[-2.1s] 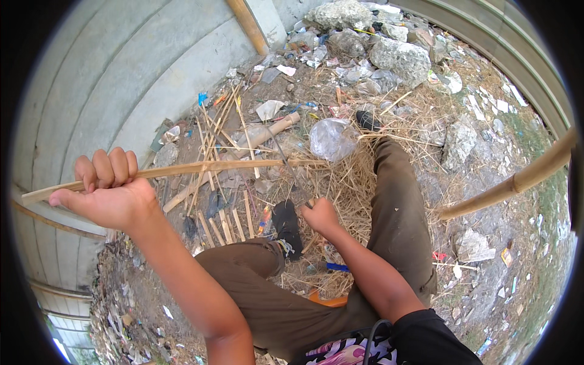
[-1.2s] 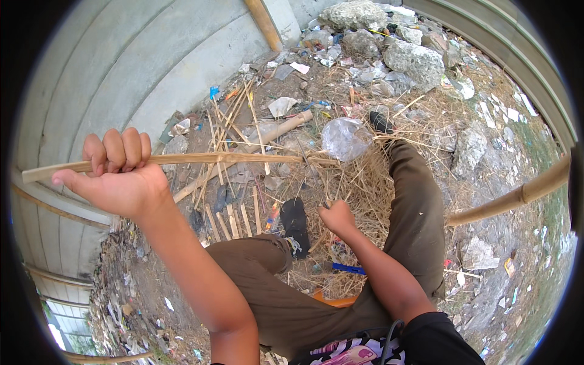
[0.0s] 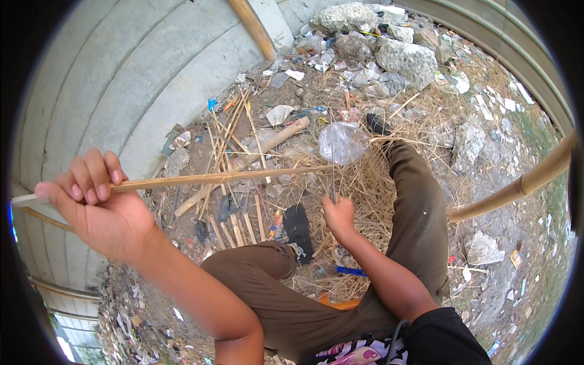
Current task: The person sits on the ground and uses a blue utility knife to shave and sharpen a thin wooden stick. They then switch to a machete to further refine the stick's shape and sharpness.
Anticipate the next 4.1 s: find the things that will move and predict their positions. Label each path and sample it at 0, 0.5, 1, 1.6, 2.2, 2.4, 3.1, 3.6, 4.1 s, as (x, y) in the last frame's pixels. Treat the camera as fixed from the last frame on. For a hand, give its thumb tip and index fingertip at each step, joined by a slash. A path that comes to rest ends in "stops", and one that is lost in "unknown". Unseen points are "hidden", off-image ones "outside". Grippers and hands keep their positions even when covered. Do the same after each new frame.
long thin bamboo strip: (203, 178) (204, 172) (208, 170) (212, 170) (217, 172) (219, 168) (219, 173) (218, 174) (227, 174)
dark-bladed machete: (333, 166) (300, 173) (272, 166) (315, 182) (318, 179) (280, 183) (302, 180) (283, 174) (289, 173)
left hand: (37, 193)/(81, 198) (54, 186)/(101, 183) (51, 180)/(103, 180) (59, 189)/(103, 186) (60, 187)/(102, 184) (58, 173)/(101, 181) (63, 161)/(103, 184) (60, 176)/(101, 191) (56, 188)/(104, 198)
right hand: (324, 199)/(327, 210) (310, 217)/(317, 223) (303, 222)/(314, 232) (312, 219)/(317, 229) (316, 216)/(321, 225) (304, 225)/(310, 233) (309, 218)/(314, 227) (306, 220)/(311, 226) (314, 215)/(319, 221)

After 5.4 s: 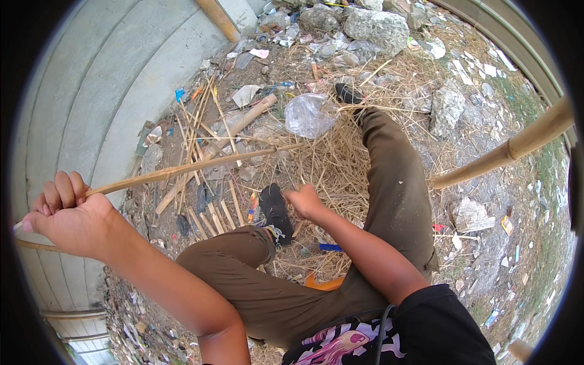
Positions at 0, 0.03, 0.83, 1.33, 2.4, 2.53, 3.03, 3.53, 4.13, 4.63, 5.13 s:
long thin bamboo strip: (172, 172) (170, 170) (168, 169) (160, 168) (119, 169) (117, 171) (118, 157) (113, 159) (114, 161) (120, 149) (119, 158)
dark-bladed machete: (285, 161) (295, 162) (274, 161) (258, 161) (265, 99) (359, 41) (258, 160) (240, 133) (283, 51) (340, 47) (263, 156)
right hand: (283, 197)/(292, 207) (288, 196)/(296, 205) (275, 197)/(281, 204) (264, 200)/(273, 213) (276, 190)/(292, 199) (272, 197)/(290, 207) (276, 199)/(286, 206) (263, 199)/(276, 208) (271, 208)/(293, 216) (259, 206)/(279, 218) (279, 209)/(290, 219)

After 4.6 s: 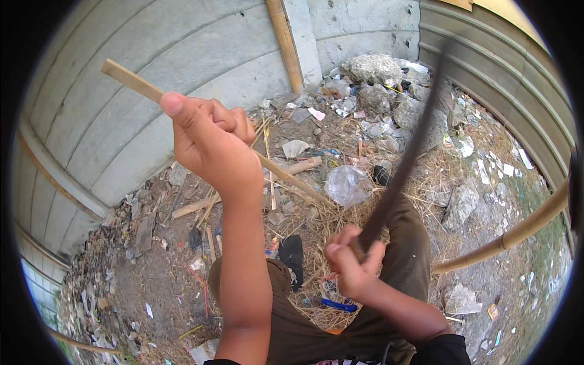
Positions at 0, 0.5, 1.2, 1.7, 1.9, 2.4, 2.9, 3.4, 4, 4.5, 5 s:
long thin bamboo strip: (265, 162) (256, 167) (258, 165) (264, 162) (241, 168) (248, 168) (257, 165) (251, 166) (243, 167) (239, 171) (232, 168)
dark-bladed machete: (411, 155) (322, 209) (439, 145) (314, 214) (356, 150) (451, 164) (348, 237) (329, 223) (340, 189) (328, 216) (322, 178)
left hand: (156, 101)/(204, 130) (149, 110)/(195, 135) (150, 109)/(197, 134) (153, 107)/(199, 135) (140, 118)/(184, 142) (149, 111)/(192, 135) (149, 111)/(192, 135) (146, 109)/(190, 133) (134, 121)/(176, 139) (128, 128)/(166, 146) (127, 126)/(168, 142)
right hand: (321, 245)/(332, 258) (321, 254)/(327, 264) (342, 230)/(350, 246) (319, 240)/(329, 250) (333, 235)/(345, 247) (347, 250)/(357, 267) (329, 262)/(337, 271) (332, 249)/(339, 256) (327, 236)/(328, 243) (316, 245)/(324, 256) (319, 236)/(327, 247)

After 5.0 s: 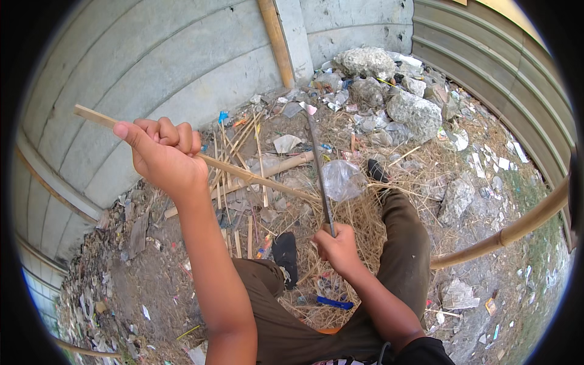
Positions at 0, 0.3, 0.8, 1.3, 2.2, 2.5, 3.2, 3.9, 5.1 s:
long thin bamboo strip: (224, 166) (239, 160) (239, 170) (233, 166) (237, 181) (237, 181) (207, 201) (213, 201) (170, 290)
dark-bladed machete: (319, 173) (322, 205) (319, 206) (271, 166) (254, 218) (296, 220) (333, 233) (405, 189) (298, 228)
left hand: (113, 126)/(156, 141) (124, 113)/(167, 134) (115, 126)/(154, 142) (113, 127)/(154, 145) (107, 150)/(144, 161) (106, 148)/(142, 160) (29, 195)/(53, 184) (67, 133)/(104, 140) (68, 180)/(136, 212)
right hand: (317, 233)/(325, 244) (315, 244)/(321, 252) (316, 238)/(322, 246) (305, 236)/(314, 242) (292, 251)/(299, 253) (306, 242)/(307, 249) (331, 251)/(334, 257) (335, 244)/(320, 253) (335, 267)/(322, 284)

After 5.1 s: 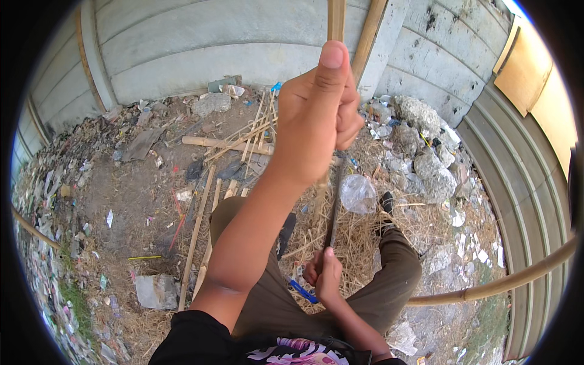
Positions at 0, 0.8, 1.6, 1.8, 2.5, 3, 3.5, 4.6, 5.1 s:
long thin bamboo strip: (322, 181) (308, 163) (309, 150) (326, 174) (336, 38) (307, 160) (310, 154) (321, 143) (327, 140)
dark-bladed machete: (335, 205) (441, 233) (445, 184) (375, 231) (429, 172) (450, 176) (440, 191) (349, 213) (403, 196)
left hand: (323, 38)/(324, 109) (301, 39)/(311, 105) (278, 45)/(301, 110) (316, 47)/(325, 115) (332, 56)/(328, 120) (317, 40)/(314, 99) (307, 39)/(318, 100) (264, 38)/(284, 95) (272, 36)/(299, 96)
right hand: (351, 248)/(329, 260) (384, 259)/(354, 257) (430, 232)/(398, 240) (366, 238)/(342, 253) (411, 241)/(377, 252) (402, 239)/(372, 240) (400, 232)/(368, 236) (337, 231)/(326, 246) (369, 219)/(345, 232)

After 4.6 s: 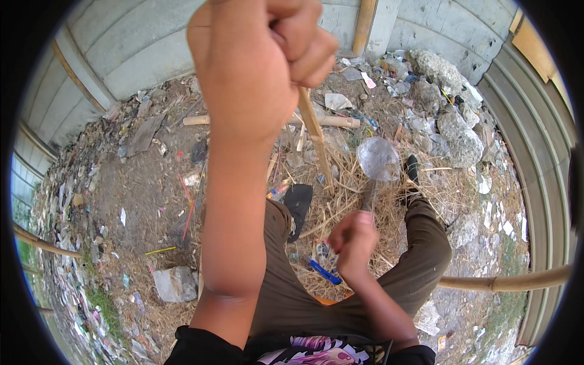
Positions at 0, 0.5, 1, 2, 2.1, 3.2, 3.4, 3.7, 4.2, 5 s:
long thin bamboo strip: (308, 114) (317, 109) (330, 141) (289, 105) (282, 107) (275, 116) (262, 122) (271, 119) (289, 128) (265, 129)
dark-bladed machete: (369, 193) (436, 172) (335, 188) (346, 151) (357, 137) (335, 195) (318, 187) (326, 193) (310, 170) (309, 176)
left hand: outside/(226, 47) outside/(251, 42) outside/(255, 31) outside/(200, 32) outside/(195, 35) outside/(167, 37) (131, 6)/(154, 49) outside/(162, 39) (189, 3)/(186, 39) (128, 27)/(170, 51)
right hand: (355, 218)/(342, 235) (394, 202)/(364, 218) (377, 204)/(354, 226) (363, 204)/(359, 228) (371, 204)/(362, 227) (330, 212)/(329, 233) (324, 208)/(323, 230) (323, 214)/(317, 233) (310, 211)/(303, 226) (310, 209)/(305, 230)

